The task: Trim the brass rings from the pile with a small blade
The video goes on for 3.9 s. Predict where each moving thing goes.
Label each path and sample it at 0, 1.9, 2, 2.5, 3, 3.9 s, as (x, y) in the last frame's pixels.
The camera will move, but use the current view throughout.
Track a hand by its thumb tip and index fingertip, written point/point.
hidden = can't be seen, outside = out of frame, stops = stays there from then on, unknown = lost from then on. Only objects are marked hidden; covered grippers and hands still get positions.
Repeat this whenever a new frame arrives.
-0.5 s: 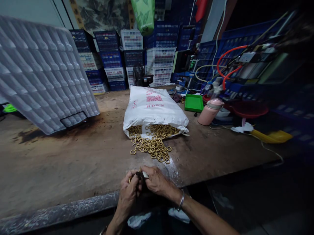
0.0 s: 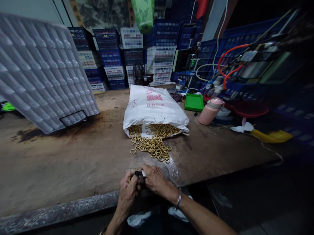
small trimming blade: (140, 174) (147, 176) (148, 175) (152, 171) (151, 171) (145, 178)
brass ring: (130, 179) hidden (144, 179) (144, 180) (143, 178) (139, 176)
right hand: (148, 178)/(143, 173) (146, 180)/(146, 179) (146, 179)/(146, 179) (146, 174)/(147, 182) (146, 172)/(146, 177) (153, 184)/(145, 179)

